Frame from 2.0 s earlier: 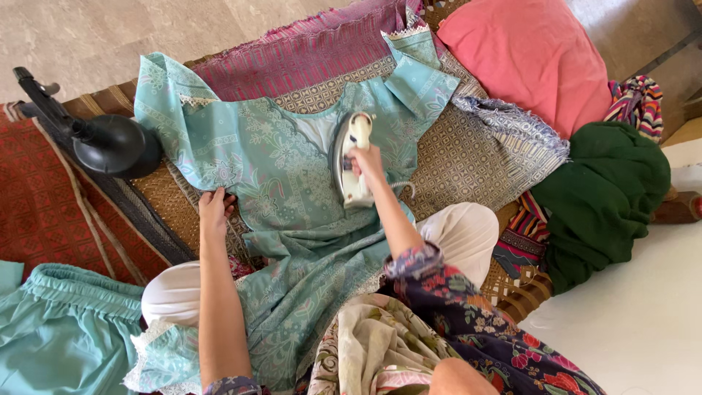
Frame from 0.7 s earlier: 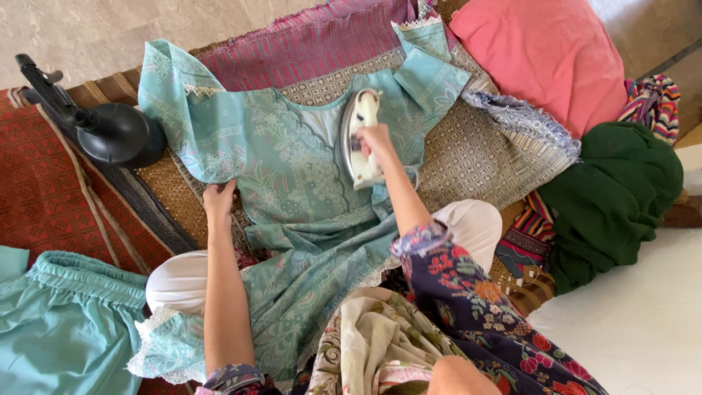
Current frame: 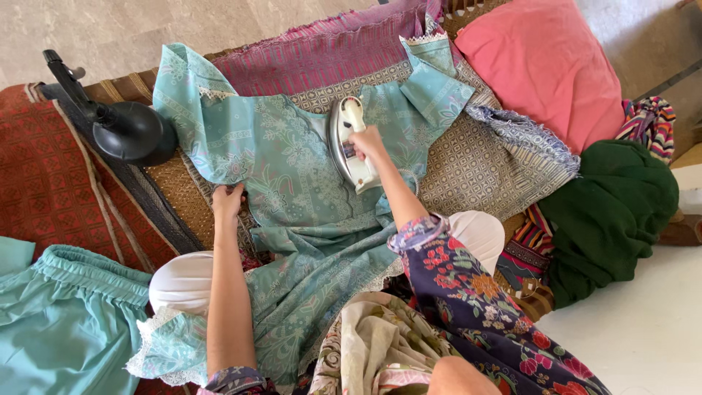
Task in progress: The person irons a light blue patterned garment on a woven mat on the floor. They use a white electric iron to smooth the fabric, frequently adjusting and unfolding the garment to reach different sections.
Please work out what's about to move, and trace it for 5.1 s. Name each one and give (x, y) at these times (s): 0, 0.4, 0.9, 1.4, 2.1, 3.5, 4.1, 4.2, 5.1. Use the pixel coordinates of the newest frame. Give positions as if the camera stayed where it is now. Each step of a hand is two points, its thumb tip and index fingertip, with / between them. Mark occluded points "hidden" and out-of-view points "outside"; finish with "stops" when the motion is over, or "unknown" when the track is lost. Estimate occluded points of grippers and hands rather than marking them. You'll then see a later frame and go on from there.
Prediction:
white electric iron: (352, 144) (348, 181) (360, 189) (360, 173) (331, 172) (478, 184) (503, 163) (507, 169) (507, 169)
light blue patterned tunic: (307, 203) (305, 204) (305, 203) (305, 205) (306, 206) (313, 206) (319, 205) (319, 205) (307, 155)
left hand: (241, 185)/(238, 189) (240, 184)/(238, 187) (240, 184)/(238, 187) (240, 185)/(237, 187) (242, 185)/(239, 187) (249, 182)/(240, 186) (241, 176)/(236, 192) (238, 173)/(236, 189) (196, 21)/(192, 17)
right hand: (352, 140)/(355, 143) (347, 172)/(350, 177) (358, 174)/(361, 173) (359, 164)/(361, 165) (333, 162)/(335, 158) (459, 144)/(463, 153) (500, 142)/(527, 150) (475, 135)/(505, 130) (447, 34)/(454, 21)

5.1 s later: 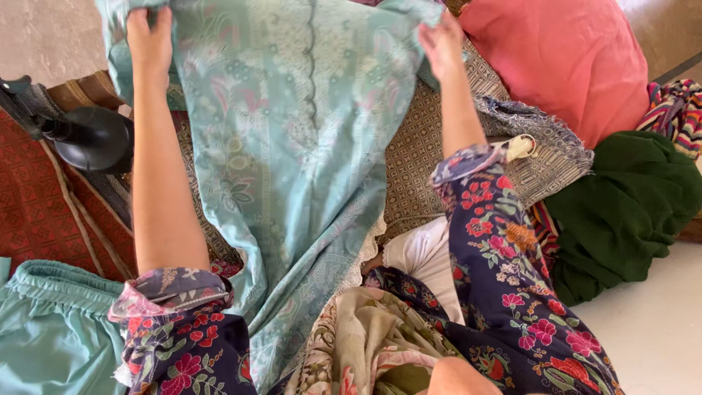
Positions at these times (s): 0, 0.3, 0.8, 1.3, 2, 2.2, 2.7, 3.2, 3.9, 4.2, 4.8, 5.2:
white electric iron: (509, 151) (509, 151) (509, 151) (509, 151) (509, 151) (509, 151) (509, 151) (509, 151) (509, 151) (477, 183) (410, 192) (315, 182)
light blue patterned tunic: (291, 154) (292, 174) (291, 194) (302, 197) (293, 199) (292, 198) (292, 194) (294, 195) (295, 194) (299, 200) stops
left hand: (166, 16)/(162, 12) (204, 140)/(177, 133) (225, 204)/(217, 208) (215, 229)/(183, 228) (216, 211)/(184, 215) (215, 215)/(189, 215) (209, 214)/(189, 216) (211, 214)/(188, 218) (210, 217)/(188, 221) (205, 211)/(186, 222) (207, 216)/(188, 225) (215, 224)/(194, 227)
right hand: (432, 24)/(441, 10) (398, 130)/(407, 128) (385, 199)/(388, 194) (428, 209)/(435, 195) (338, 177)/(343, 173) (344, 179)/(347, 177) (526, 231)/(532, 232) (364, 168)/(371, 162) (486, 205)/(494, 207) (486, 133)/(478, 147) (420, 133)/(418, 143) (316, 146)/(327, 153)

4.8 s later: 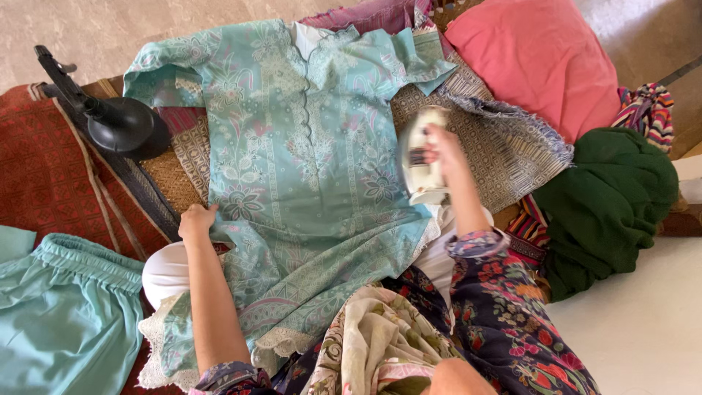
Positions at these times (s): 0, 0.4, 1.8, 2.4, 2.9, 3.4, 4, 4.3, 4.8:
white electric iron: (424, 156) (336, 156) (333, 146) (353, 167) (346, 149) (340, 160) (349, 164) (350, 165) (334, 170)
left hand: (218, 204)/(198, 212) (225, 212)/(205, 214) (233, 179)/(239, 173) (306, 156)/(298, 149) (278, 151)/(277, 153) (243, 163)/(243, 158) (307, 151)/(304, 149) (298, 146)/(296, 149) (169, 185)/(168, 190)
right hand: (429, 127)/(427, 137) (327, 137)/(337, 145) (338, 139)/(345, 130) (355, 164)/(364, 155) (346, 143)/(355, 136) (340, 151)/(348, 144) (346, 159)/(354, 150) (347, 161)/(355, 151) (333, 160)/(337, 153)

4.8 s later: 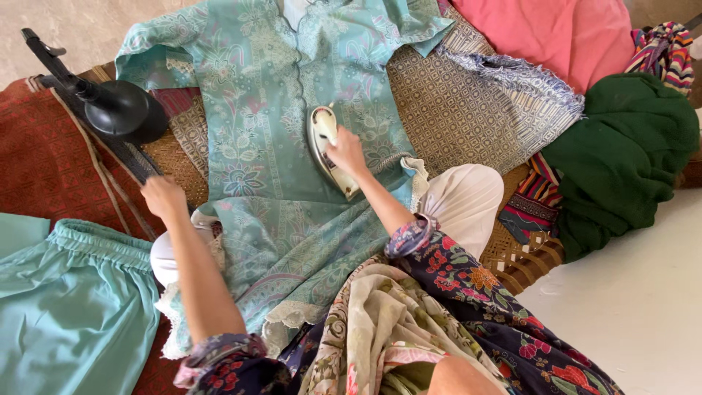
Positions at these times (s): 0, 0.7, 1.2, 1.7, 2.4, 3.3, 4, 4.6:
white electric iron: (331, 151) (277, 155) (244, 138) (291, 157) (370, 105) (400, 97) (433, 92) (489, 93)
left hand: (167, 177)/(166, 182) (220, 171)/(211, 171) (218, 178)/(210, 177) (217, 175)/(209, 174) (215, 177)/(206, 176) (315, 172)/(291, 150) (405, 201)/(390, 174) (271, 139)/(268, 132)
right hand: (330, 142)/(334, 134) (286, 151)/(285, 141) (251, 135)/(253, 126) (292, 152)/(294, 137) (373, 97)/(376, 92) (399, 94)/(401, 87) (430, 83)/(436, 76) (430, 85)/(428, 73)

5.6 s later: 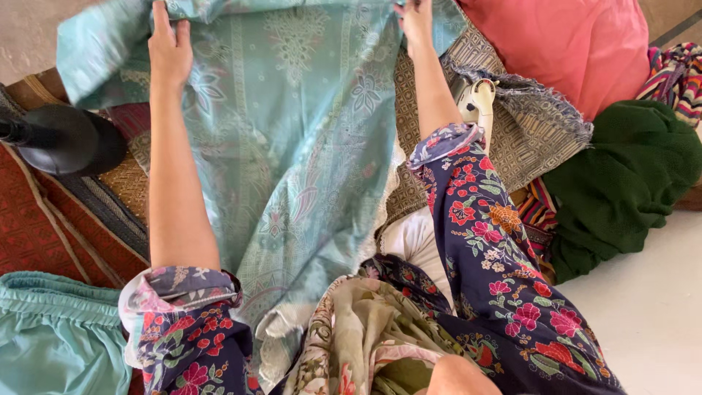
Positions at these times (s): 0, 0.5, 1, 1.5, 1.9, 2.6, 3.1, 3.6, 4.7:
white electric iron: (477, 112) (477, 112) (477, 112) (477, 112) (477, 112) (461, 141) (361, 167) (366, 142) (393, 157)
light blue patterned tunic: (287, 132) (278, 151) (271, 156) (271, 161) (272, 164) (277, 158) (274, 156) (269, 154) (266, 156)
left hand: (184, 26)/outside (176, 150)/(143, 136) (180, 182)/(186, 196) (167, 193)/(127, 193) (153, 190)/(129, 197) (153, 191)/(132, 196) (152, 194)/(132, 194) (148, 196)/(126, 195) (290, 197)/(267, 174)
right hand: outside (398, 131)/(407, 121) (365, 187)/(376, 177) (405, 187)/(406, 161) (398, 171)/(402, 157) (449, 104)/(451, 110) (355, 135)/(361, 142) (362, 109)/(364, 115) (379, 134)/(380, 135)

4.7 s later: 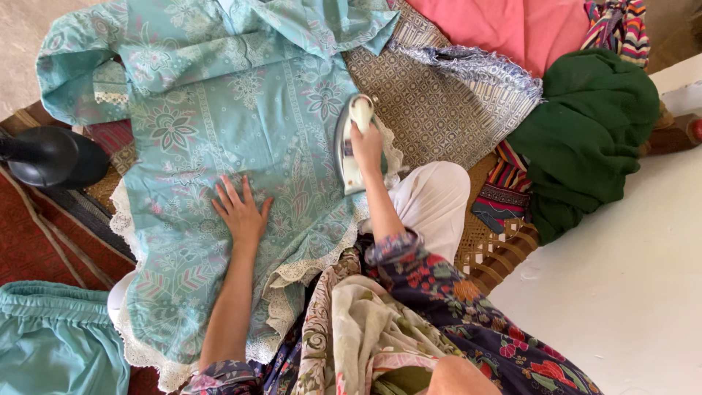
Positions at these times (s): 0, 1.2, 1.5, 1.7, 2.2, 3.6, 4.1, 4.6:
white electric iron: (358, 144) (332, 128) (321, 116) (313, 145) (307, 161) (306, 138) (302, 164) (276, 137)
left hand: (270, 198)/(244, 177) (135, 203)/(99, 201) (140, 202)/(107, 204) (139, 202)/(112, 203) (128, 202)/(112, 204) (131, 208)/(110, 204) (119, 202)/(107, 207) (125, 205)/(113, 208)
right hand: (353, 123)/(355, 125) (329, 112)/(338, 108) (325, 104)/(333, 94) (313, 138)/(321, 128) (310, 153)/(318, 145) (307, 126)/(305, 114) (300, 160)/(302, 159) (277, 128)/(274, 129)

